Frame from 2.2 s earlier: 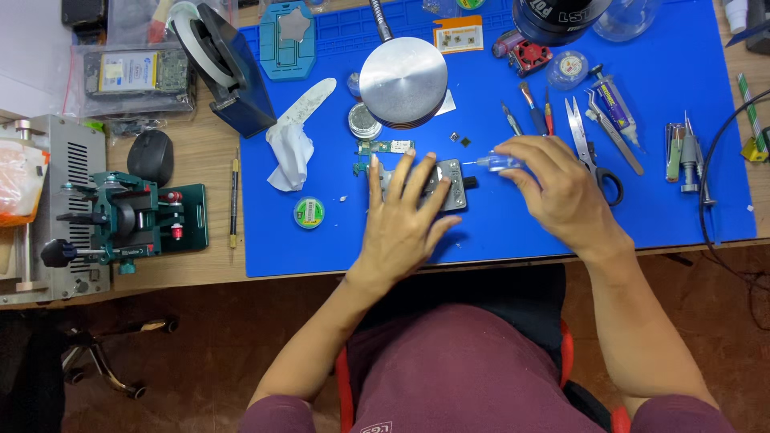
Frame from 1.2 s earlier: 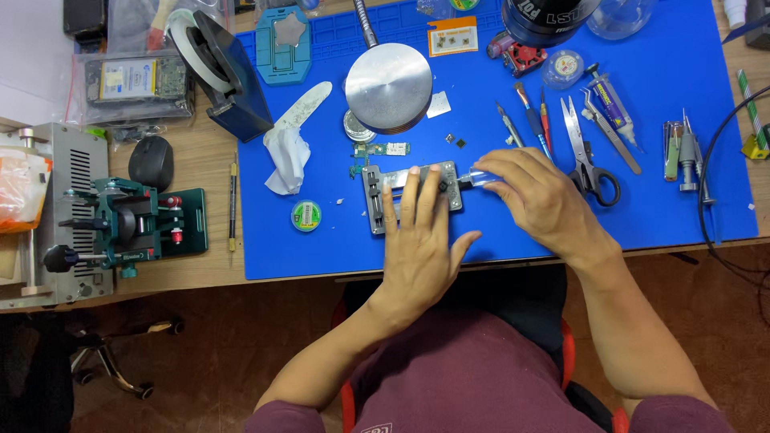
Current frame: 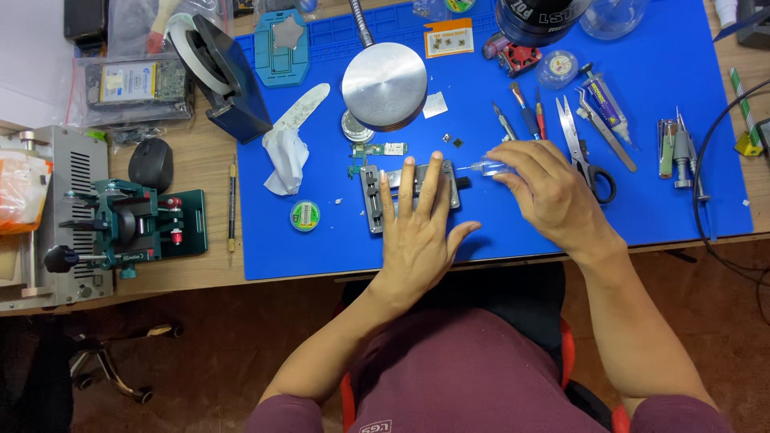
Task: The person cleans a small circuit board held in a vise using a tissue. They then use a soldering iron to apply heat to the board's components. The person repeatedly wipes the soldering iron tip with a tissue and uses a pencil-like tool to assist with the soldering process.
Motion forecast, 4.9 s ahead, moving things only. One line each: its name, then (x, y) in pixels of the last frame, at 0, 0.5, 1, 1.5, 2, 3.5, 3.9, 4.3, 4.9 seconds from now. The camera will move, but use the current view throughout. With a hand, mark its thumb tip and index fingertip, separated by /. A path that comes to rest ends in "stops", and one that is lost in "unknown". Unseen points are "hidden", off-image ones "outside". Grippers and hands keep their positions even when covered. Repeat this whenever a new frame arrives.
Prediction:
small clear needle-tip bottle: (494, 167) (482, 176) (482, 175) (498, 155) (476, 108) stops
white tissue: (285, 161) (285, 161) (285, 161) (285, 161) (285, 161) (445, 188) (451, 189) (439, 186) (442, 175)
left hand: (484, 224)/(447, 177) (483, 233)/(443, 190) (472, 221)/(441, 181) (487, 233)/(448, 187) (481, 226)/(442, 178) (389, 176)/(389, 151) (402, 179)/(404, 158) (435, 192)/(451, 183) (386, 177)/(389, 160)
right hand: (494, 176)/(489, 156) (479, 183)/(471, 164) (480, 183)/(472, 165) (495, 165)/(490, 141) (470, 123)/(479, 96) (438, 205)/(435, 178) (446, 207)/(440, 187) (444, 196)/(436, 180) (438, 187)/(439, 182)

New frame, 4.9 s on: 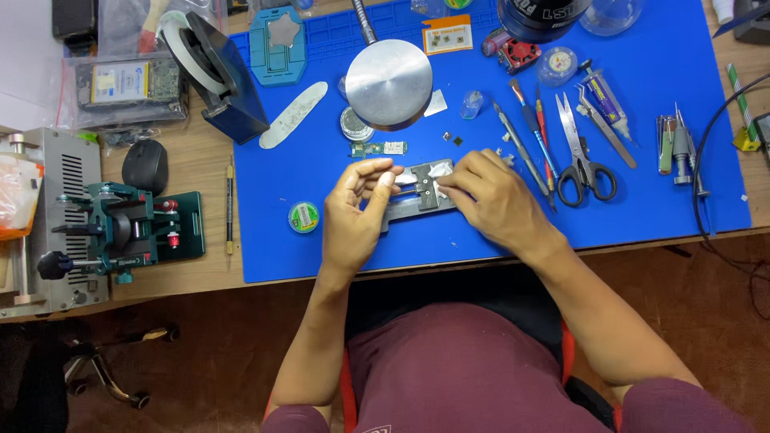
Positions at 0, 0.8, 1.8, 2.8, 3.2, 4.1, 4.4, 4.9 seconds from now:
white tissue: (443, 174) (462, 171) (321, 137) (310, 153) (336, 154) (329, 154) stops
purple flux syringe: (605, 100) (605, 100) (605, 100) (605, 100) (605, 100) (605, 100) (633, 109) (661, 163)
left hand: (390, 177)/(392, 160) (391, 185)/(400, 166) (340, 143)/(326, 140) (335, 159)/(328, 161) (348, 151)/(345, 151) (601, 108)/(617, 108) (632, 100)/(646, 102) (669, 181)/(685, 169)
right hand: (441, 186)/(442, 181) (460, 178)/(462, 174) (533, 169)/(530, 200) outside outside outside outside outside

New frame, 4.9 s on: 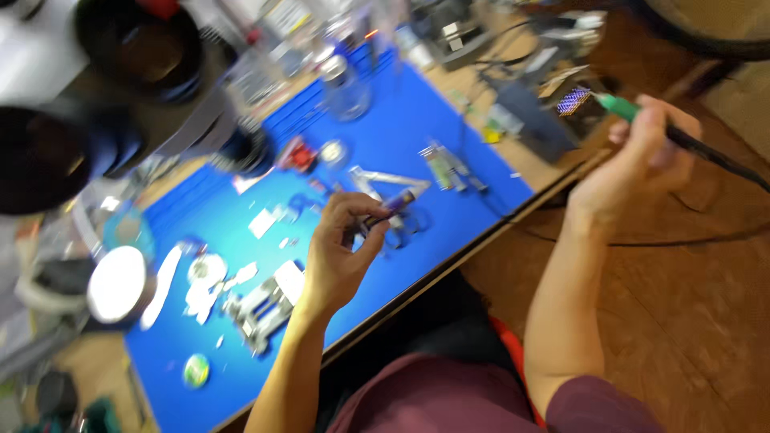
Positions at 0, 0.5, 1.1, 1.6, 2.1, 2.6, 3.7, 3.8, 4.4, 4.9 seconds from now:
purple flux syringe: (387, 208) (196, 344) (178, 310) (188, 306) (201, 302) (200, 302) (201, 309) (201, 309) (97, 364) (123, 336)
soldering iron with green grip: (630, 113) (332, 262) (307, 273) (312, 271) (306, 275) (305, 275) (297, 289) (296, 289) (305, 281) (303, 295)
left hand: (383, 225)/(383, 214) (152, 348)/(163, 313) (138, 320)/(175, 293) (150, 303)/(195, 320) (168, 297)/(205, 313) (167, 299)/(204, 313) (168, 302)/(205, 319) (167, 303)/(205, 320) (43, 390)/(90, 354) (129, 334)/(115, 329)
right hand: (656, 112)/(646, 107) (331, 252)/(332, 254) (302, 264)/(306, 263) (306, 260)/(313, 262) (299, 267)/(306, 267) (298, 268)/(306, 267) (285, 289)/(297, 281) (284, 289)/(297, 281) (298, 276)/(307, 272) (302, 301)/(309, 290)

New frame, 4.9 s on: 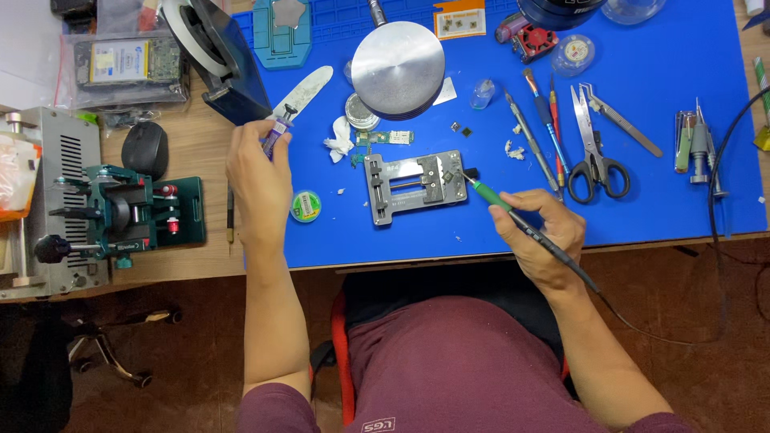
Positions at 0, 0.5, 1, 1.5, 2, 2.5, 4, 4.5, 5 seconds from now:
purple flux syringe: (276, 135) (293, 128) stops
left hand: (283, 135)/(271, 122) (280, 118)/(270, 104) (275, 124)/(281, 114) (272, 125)/(279, 115) stops

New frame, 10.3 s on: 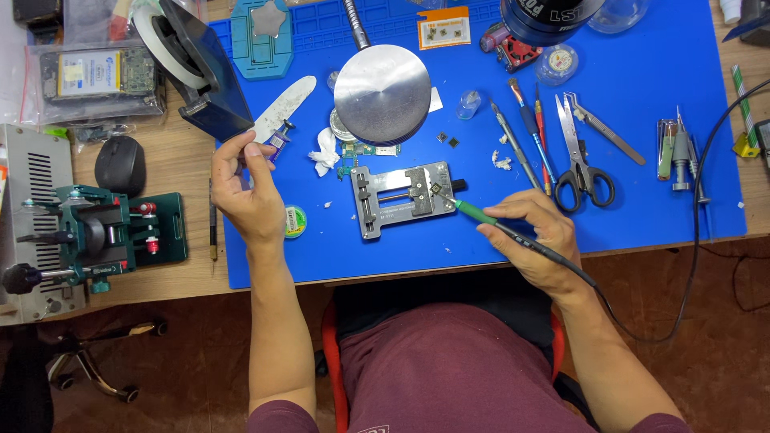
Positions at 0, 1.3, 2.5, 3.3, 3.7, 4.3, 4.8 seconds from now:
soldering iron with green grip: (484, 216) (477, 215) (721, 177) outside outside outside hidden
left hand: (249, 145)/(255, 135) (250, 145)/(255, 134) (338, 166)/(339, 152) (512, 207)/(526, 200) (539, 216)/(552, 208) (533, 223)/(549, 215) (346, 184)/(349, 164)
right hand: (483, 223)/(490, 212) (478, 222)/(485, 211) (736, 184)/(740, 176) outside outside outside outside

